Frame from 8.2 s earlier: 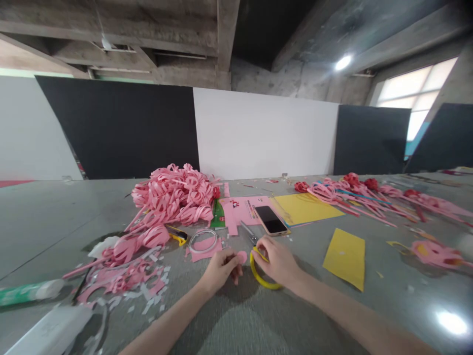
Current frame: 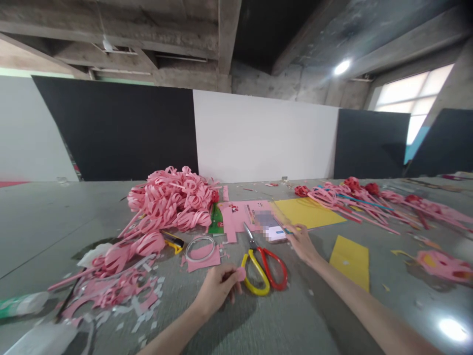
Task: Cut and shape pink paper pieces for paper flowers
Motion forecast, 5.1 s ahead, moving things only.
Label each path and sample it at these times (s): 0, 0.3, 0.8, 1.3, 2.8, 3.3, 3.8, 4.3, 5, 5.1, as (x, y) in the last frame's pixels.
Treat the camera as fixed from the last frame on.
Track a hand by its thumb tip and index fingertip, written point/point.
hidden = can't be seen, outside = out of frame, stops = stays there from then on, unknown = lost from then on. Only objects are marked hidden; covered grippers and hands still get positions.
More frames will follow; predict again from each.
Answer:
small round pink paper piece: (240, 274) (240, 274) (240, 274) (236, 268) (234, 265) (234, 265) (234, 265) (233, 265) (235, 268) (238, 271)
smartphone: (271, 227) (271, 227) (266, 222) (267, 233) (272, 292) (272, 291) (270, 290) (273, 234) (268, 228) (268, 228)
left hand: (244, 269)/(241, 285) (243, 270)/(239, 284) (243, 270)/(240, 285) (238, 264)/(235, 278) (237, 261)/(234, 276) (238, 262)/(234, 276) (238, 262)/(233, 277) (236, 262)/(232, 275) (237, 265)/(235, 278) (240, 268)/(239, 281)
right hand: (288, 234)/(283, 227) (286, 235)/(280, 230) (263, 233)/(275, 212) (268, 250)/(278, 220) (275, 253)/(265, 259) (280, 261)/(276, 277) (259, 276)/(274, 241) (265, 245)/(275, 214) (252, 244)/(250, 239) (246, 269)/(244, 262)

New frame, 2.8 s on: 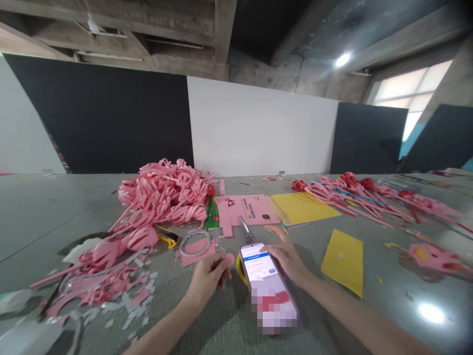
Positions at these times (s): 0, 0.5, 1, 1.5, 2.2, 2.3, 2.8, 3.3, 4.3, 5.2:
yellow and red handled scissors: (247, 239) (247, 239) (247, 239) (247, 239) (247, 239) (247, 239) (247, 239) (247, 239) (247, 239) (255, 256)
small round pink paper piece: (229, 260) (229, 260) (229, 260) (228, 260) (231, 263) (233, 266) (238, 271) (241, 269) (240, 269) (232, 263)
smartphone: (268, 286) (268, 285) (266, 285) (269, 228) (265, 223) stops
left hand: (233, 257)/(229, 271) (234, 257)/(230, 271) (233, 257)/(228, 272) (231, 258)/(228, 270) (233, 260)/(230, 273) (235, 263)/(234, 276) (241, 269)/(239, 283) (240, 268)/(239, 281) (241, 267)/(239, 277) (236, 261)/(232, 277)
right hand: (271, 248)/(261, 253) (277, 256)/(272, 271) (255, 271)/(270, 235) (261, 240)/(272, 208) (248, 239)/(246, 234) (242, 264)/(240, 257) (242, 269)/(242, 274) (241, 270)/(242, 274) (242, 267)/(242, 273) (258, 263)/(260, 254)

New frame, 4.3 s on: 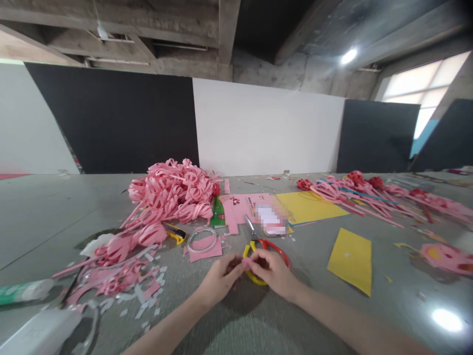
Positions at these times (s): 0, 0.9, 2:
yellow and red handled scissors: (259, 247) (261, 253) (273, 254)
small round pink paper piece: (246, 264) (238, 258) (249, 267)
left hand: (247, 262)/(245, 272) (242, 256)/(238, 272) (252, 262)/(249, 281)
right hand: (248, 262)/(248, 269) (264, 260)/(265, 251) (252, 263)/(264, 266)

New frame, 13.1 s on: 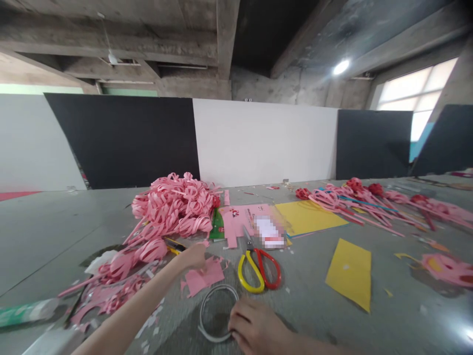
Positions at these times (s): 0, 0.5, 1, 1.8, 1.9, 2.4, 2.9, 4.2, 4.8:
notched pink paper sheet: (204, 277) (204, 283) (217, 243) (227, 244) (226, 243) (238, 246) (238, 248) (238, 260) (226, 233)
small rectangular pink paper piece: hidden hidden hidden (255, 234) (251, 232) (247, 250) hidden hidden hidden
left hand: (208, 269)/(202, 262) (203, 276)/(196, 269) (219, 240)/(218, 236) (226, 244)/(227, 242) (225, 242)/(227, 239) (232, 244)/(234, 242) (237, 246)/(239, 247) (228, 247)/(228, 256) (214, 232)/(214, 237)
right hand: (233, 335)/(230, 331) (233, 336)/(231, 332) (237, 320)/(233, 301) (260, 228)/(259, 220) (262, 225)/(256, 223) (249, 244)/(251, 244) (245, 244)/(252, 245) (243, 256)/(250, 250) (258, 248)/(260, 248)

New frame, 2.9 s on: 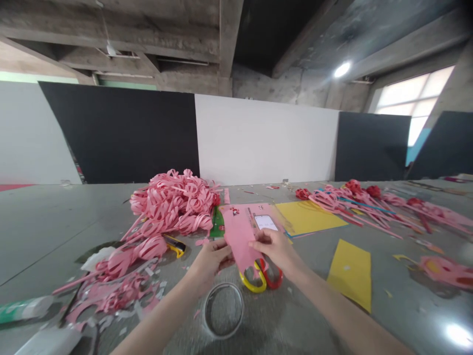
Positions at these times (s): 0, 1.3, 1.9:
notched pink paper sheet: (241, 247) (241, 259) (228, 231)
left hand: (241, 245)/(242, 246) (232, 246)/(231, 255) (217, 230)/(216, 235)
right hand: (249, 243)/(255, 243) (247, 254)/(253, 248) (260, 247)/(262, 247)

